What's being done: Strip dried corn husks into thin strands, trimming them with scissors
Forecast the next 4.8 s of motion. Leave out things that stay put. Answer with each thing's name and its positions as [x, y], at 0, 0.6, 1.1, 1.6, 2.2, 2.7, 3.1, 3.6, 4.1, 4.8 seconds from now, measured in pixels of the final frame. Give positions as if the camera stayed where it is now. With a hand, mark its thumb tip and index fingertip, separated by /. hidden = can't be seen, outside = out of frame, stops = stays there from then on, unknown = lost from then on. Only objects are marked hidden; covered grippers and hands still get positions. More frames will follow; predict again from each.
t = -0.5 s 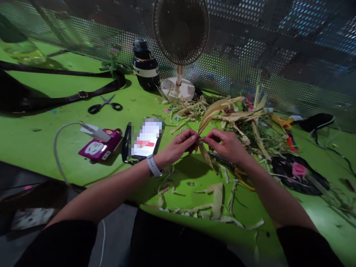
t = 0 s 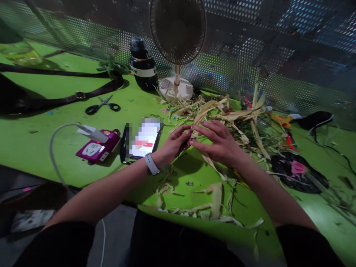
bundle of dried corn husk strips: [194, 133] [196, 137] [196, 135] [198, 132] [202, 142] [198, 135] [193, 134] [188, 132] [191, 134] [201, 140]
left hand: [196, 133]/[194, 130] [196, 136]/[197, 128] [196, 136]/[198, 123] [196, 140]/[199, 127] [205, 148]/[204, 144] [199, 138]/[197, 136] [194, 132]/[192, 135] [189, 126]/[185, 130] [193, 131]/[187, 137] [197, 141]/[193, 141]
right hand: [201, 146]/[192, 144] [202, 139]/[199, 138] [204, 131]/[208, 125] [216, 124]/[213, 130] [208, 130]/[209, 135] [209, 130]/[211, 136] [203, 135]/[207, 140] [200, 138]/[203, 129] [197, 144]/[192, 140] [198, 140]/[193, 139]

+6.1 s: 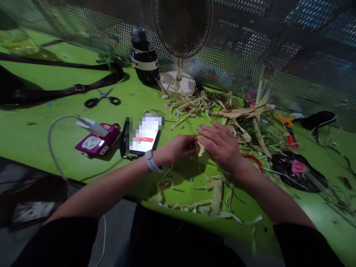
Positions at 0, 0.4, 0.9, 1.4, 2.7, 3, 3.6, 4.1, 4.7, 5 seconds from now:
left hand: [197, 152]/[196, 151] [205, 152]/[205, 142] [207, 153]/[204, 149] [197, 144]/[195, 142] [203, 152]/[198, 143] [202, 153]/[198, 146] [202, 158]/[206, 132] [203, 145]/[196, 134] [201, 148]/[194, 135] [199, 145]/[193, 135]
right hand: [203, 144]/[196, 143] [211, 129]/[211, 127] [211, 130]/[210, 128] [267, 158]/[226, 139] [202, 142]/[203, 144] [201, 143]/[202, 149] [201, 148]/[199, 148] [204, 135]/[203, 135] [202, 140]/[198, 138] [203, 139]/[201, 139]

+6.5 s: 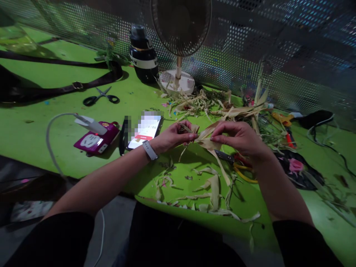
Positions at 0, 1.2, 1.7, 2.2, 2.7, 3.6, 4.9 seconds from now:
bundle of dried corn husk strips: [202, 139] [200, 140] [199, 153] [205, 157] [209, 157] [211, 158] [198, 129]
left hand: [198, 137]/[192, 131] [201, 143]/[196, 141] [199, 155]/[196, 152] [204, 156]/[201, 158] [209, 161]/[210, 158] [210, 160]/[213, 153] [199, 132]/[199, 124]
right hand: [212, 139]/[213, 138] [202, 131]/[202, 124] [197, 147]/[199, 148] [196, 142]/[197, 144] [200, 130]/[203, 134] [209, 124]/[206, 126] [209, 122]/[206, 127]

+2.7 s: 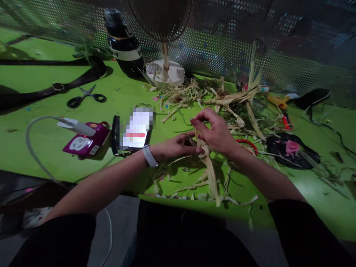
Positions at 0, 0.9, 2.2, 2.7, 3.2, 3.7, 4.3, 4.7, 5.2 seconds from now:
bundle of dried corn husk strips: [202, 148] [204, 149] [189, 120] [186, 117] [187, 115] [197, 112] [192, 122] stops
left hand: [203, 152]/[205, 149] [203, 151]/[207, 144] [190, 123]/[189, 115] [187, 120]/[186, 113] [185, 116]/[186, 110] [145, 82]/[172, 106] [188, 131]/[187, 131] [189, 128]/[190, 130] [188, 125]/[190, 128]
right hand: [190, 120]/[195, 124] [199, 113]/[197, 116] [198, 111]/[197, 117] [182, 131]/[188, 139] [183, 134]/[187, 137] [196, 117]/[196, 126] [193, 127]/[195, 133] [193, 130]/[194, 133] [195, 127]/[196, 132]

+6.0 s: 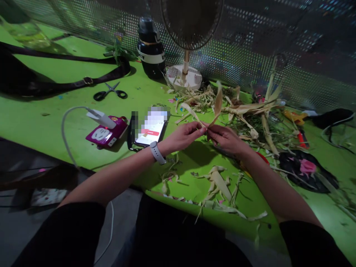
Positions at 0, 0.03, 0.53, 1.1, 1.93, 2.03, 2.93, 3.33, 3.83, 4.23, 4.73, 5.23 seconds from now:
bundle of dried corn husk strips: [206, 127] [206, 127] [203, 129] [204, 127] [210, 136] [210, 134] [209, 135] [211, 137] [209, 132] [209, 142] [200, 130] [196, 127]
right hand: [206, 132]/[198, 131] [206, 133]/[198, 132] [204, 136]/[197, 138] [202, 129]/[204, 111] [216, 124]/[207, 119] [214, 124]/[210, 118] [210, 126]/[212, 127] [203, 128]/[209, 131] [218, 122]/[215, 119] [218, 115]/[215, 125] [200, 139]/[205, 147] [210, 131]/[212, 136]

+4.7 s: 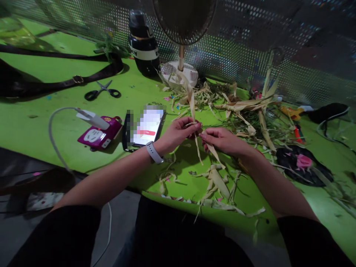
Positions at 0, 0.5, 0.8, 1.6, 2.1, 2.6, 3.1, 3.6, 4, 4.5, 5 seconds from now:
bundle of dried corn husk strips: [197, 129] [192, 125] [194, 122] [200, 125] [196, 121] [192, 117] [197, 121] [193, 117] [201, 129] [203, 131] [207, 140]
left hand: [203, 125]/[200, 129] [199, 124]/[197, 127] [197, 119]/[197, 121] [199, 123]/[207, 123] [199, 123]/[201, 121] [197, 117]/[198, 118] [200, 122]/[202, 119] [197, 119]/[199, 117] [209, 133]/[211, 129] [206, 131]/[209, 136] [213, 143]/[211, 152]
right hand: [196, 138]/[202, 146] [207, 130]/[209, 134] [195, 143]/[199, 139] [191, 140]/[189, 143] [193, 141]/[197, 147] [187, 148]/[195, 155] [202, 131]/[204, 146] [203, 149]/[209, 149] [208, 121]/[214, 137] [221, 113]/[220, 126] [204, 124]/[203, 128]

